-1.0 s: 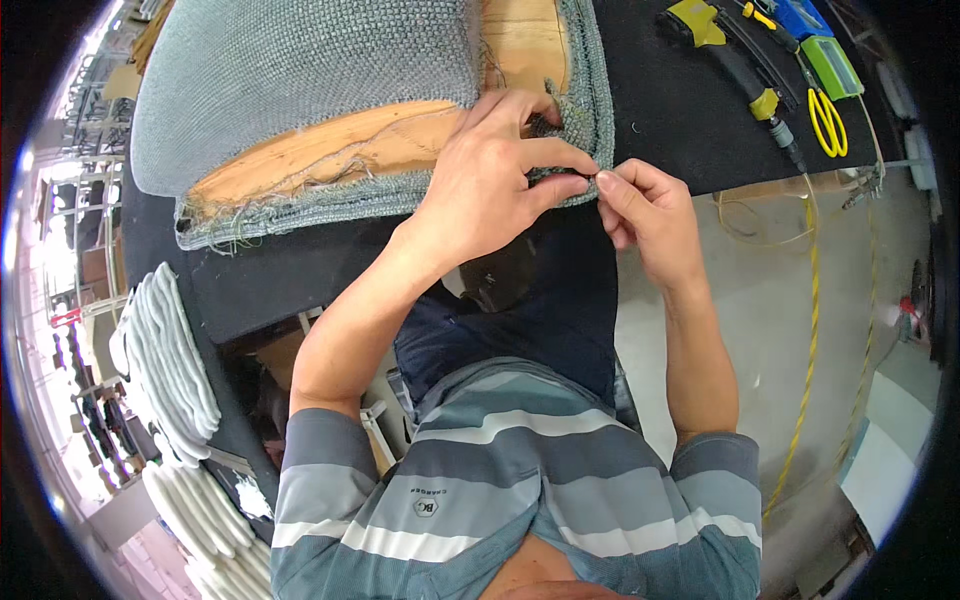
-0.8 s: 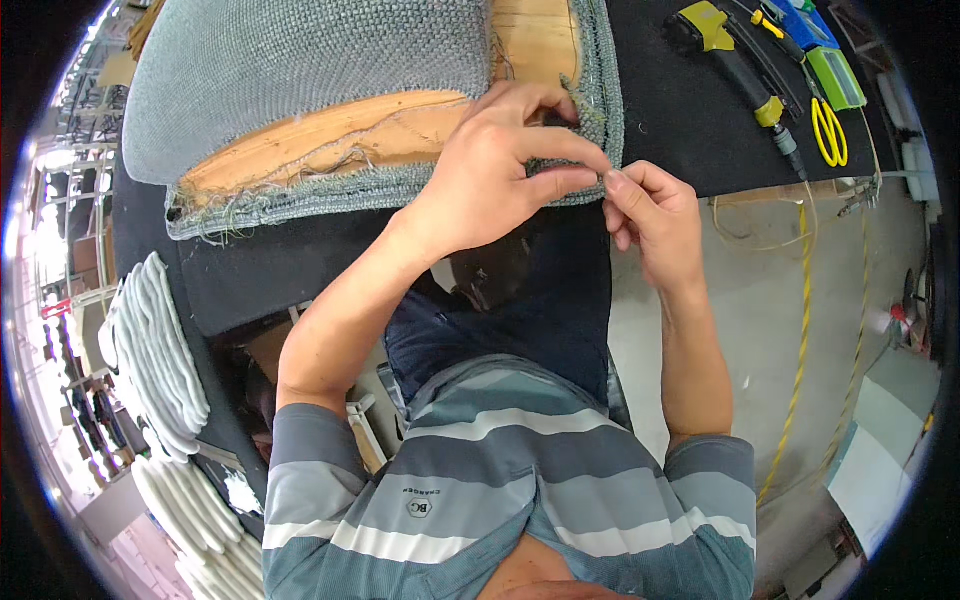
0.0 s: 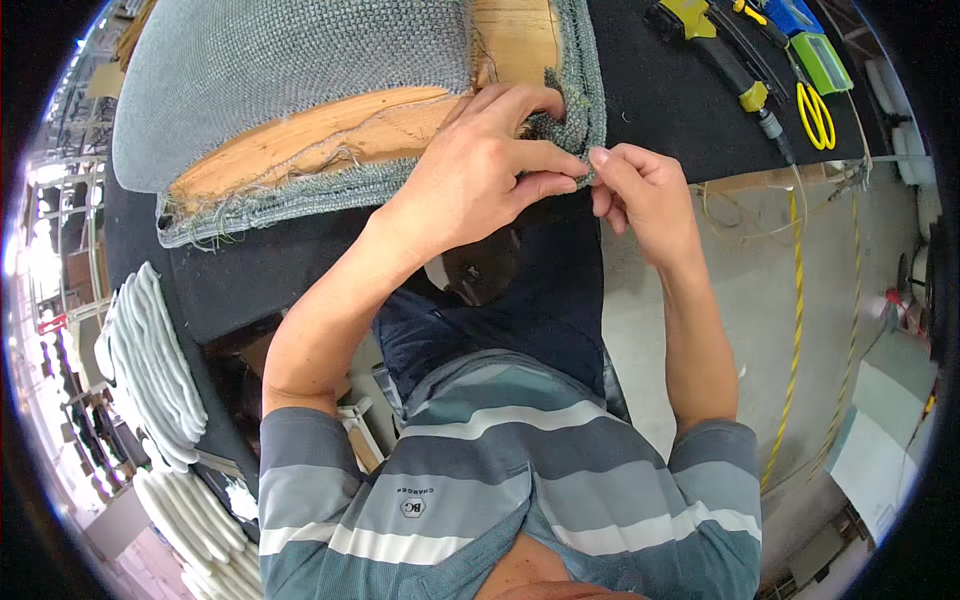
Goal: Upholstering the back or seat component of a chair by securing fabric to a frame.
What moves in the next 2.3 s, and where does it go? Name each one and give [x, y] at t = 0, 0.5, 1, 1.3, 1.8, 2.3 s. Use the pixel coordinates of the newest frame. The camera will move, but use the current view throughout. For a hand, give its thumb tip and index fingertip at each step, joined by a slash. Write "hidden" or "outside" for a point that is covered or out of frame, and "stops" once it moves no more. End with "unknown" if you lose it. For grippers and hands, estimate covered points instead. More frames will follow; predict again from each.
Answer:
yellow and black pneumatic staple gun: [708, 40] [708, 40] [708, 40] [708, 40] [708, 37] [742, 199]
left hand: [558, 185]/[570, 164] [542, 186]/[561, 164] [510, 183]/[536, 162] [510, 184]/[532, 158] [559, 190]/[575, 166] [576, 183]/[580, 161]
right hand: [594, 149]/[590, 187] [605, 122]/[594, 144] [609, 122]/[593, 136] [626, 118]/[616, 122] [718, 66]/[717, 28] [729, 243]/[725, 196]

